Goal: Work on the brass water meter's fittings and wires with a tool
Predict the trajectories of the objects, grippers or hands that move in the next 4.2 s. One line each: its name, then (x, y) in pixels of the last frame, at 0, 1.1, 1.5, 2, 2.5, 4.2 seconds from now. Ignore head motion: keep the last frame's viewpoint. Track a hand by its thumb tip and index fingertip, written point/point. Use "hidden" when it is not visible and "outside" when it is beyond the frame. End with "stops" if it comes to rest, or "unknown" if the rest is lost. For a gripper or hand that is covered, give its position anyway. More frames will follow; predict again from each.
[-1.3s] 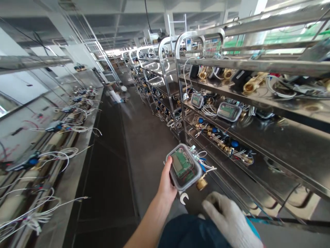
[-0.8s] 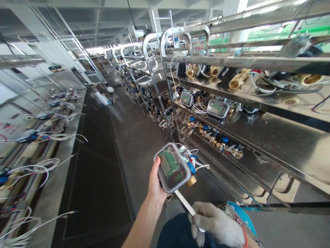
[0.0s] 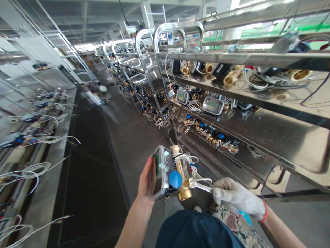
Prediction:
brass water meter with clear display case and wires: (169, 174) (166, 178) (167, 177) (162, 183) stops
small steel open-end wrench: (204, 187) (200, 187) (196, 196) (195, 200) (193, 197) (197, 202)
left hand: (154, 160)/(162, 156) (152, 165)/(160, 161) (149, 169)/(158, 166) (150, 169)/(158, 164) (147, 172)/(156, 167) (143, 174)/(153, 170)
right hand: (215, 192)/(218, 206) (206, 194)/(203, 194) (198, 198)/(195, 212) (198, 205)/(204, 211) (195, 202)/(200, 214) (199, 205)/(200, 219)

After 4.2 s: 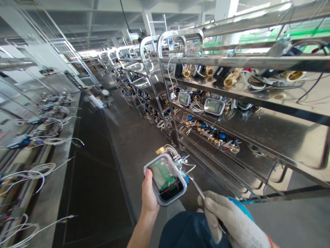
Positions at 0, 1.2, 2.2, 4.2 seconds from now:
brass water meter with clear display case and wires: (167, 178) (176, 185) (170, 181) (175, 175)
small steel open-end wrench: (202, 194) (204, 203) (202, 199) (205, 190)
left hand: (149, 169)/(159, 165) (165, 164)/(173, 162) (158, 164)/(167, 161) (160, 164)/(170, 161)
right hand: (203, 196)/(204, 211) (212, 208)/(222, 210) (207, 205)/(212, 213) (206, 191)/(209, 204)

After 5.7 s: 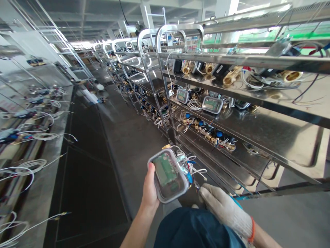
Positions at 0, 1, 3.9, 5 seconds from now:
brass water meter with clear display case and wires: hidden (189, 181) (182, 178) (171, 170)
small steel open-end wrench: (199, 187) hidden hidden (206, 194)

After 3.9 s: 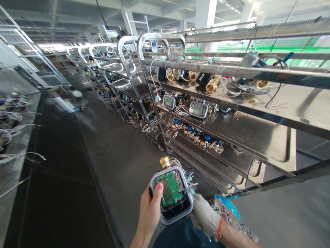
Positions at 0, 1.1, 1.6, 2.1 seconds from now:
brass water meter with clear display case and wires: (172, 193) (161, 183) (172, 190) (199, 183)
small steel open-end wrench: hidden (198, 206) (180, 219) (189, 209)
left hand: (161, 183)/(165, 181) (149, 181)/(155, 175) (160, 183)/(165, 179) (185, 169)/(190, 172)

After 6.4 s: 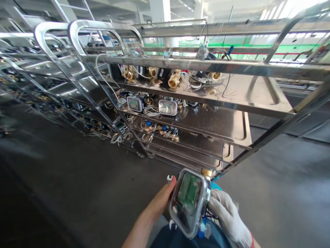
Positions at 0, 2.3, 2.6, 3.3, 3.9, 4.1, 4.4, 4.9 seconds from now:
brass water meter with clear display case and wires: (191, 203) outside (164, 231) outside outside stops
small steel open-end wrench: (170, 180) hidden hidden (147, 236) (154, 216) stops
right hand: (208, 199)/(211, 213) (180, 227)/(167, 211) (178, 224)/(176, 223) (179, 218)/(181, 218) (189, 202)/(192, 202) (190, 202)/(195, 201) (185, 217)/(182, 211) (188, 211)/(194, 205)

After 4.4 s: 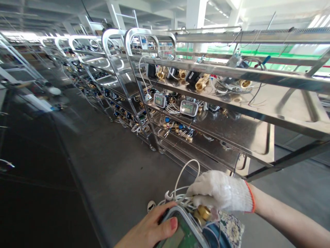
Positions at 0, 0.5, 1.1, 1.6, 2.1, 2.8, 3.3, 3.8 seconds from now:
brass water meter with clear display case and wires: (183, 229) (182, 229) (183, 227) (178, 226) (161, 224) (143, 196) (150, 197) (154, 192)
left hand: (171, 220)/(178, 205) (170, 219)/(176, 205) (172, 216)/(176, 203) (169, 208)/(178, 202) unknown
right hand: (195, 204)/(193, 200) (198, 201)/(203, 199) (201, 200)/(203, 200) (187, 197)/(183, 191) (202, 159)/(200, 160) (183, 207)/(179, 204) (174, 208)/(172, 197) (176, 201)/(184, 200)

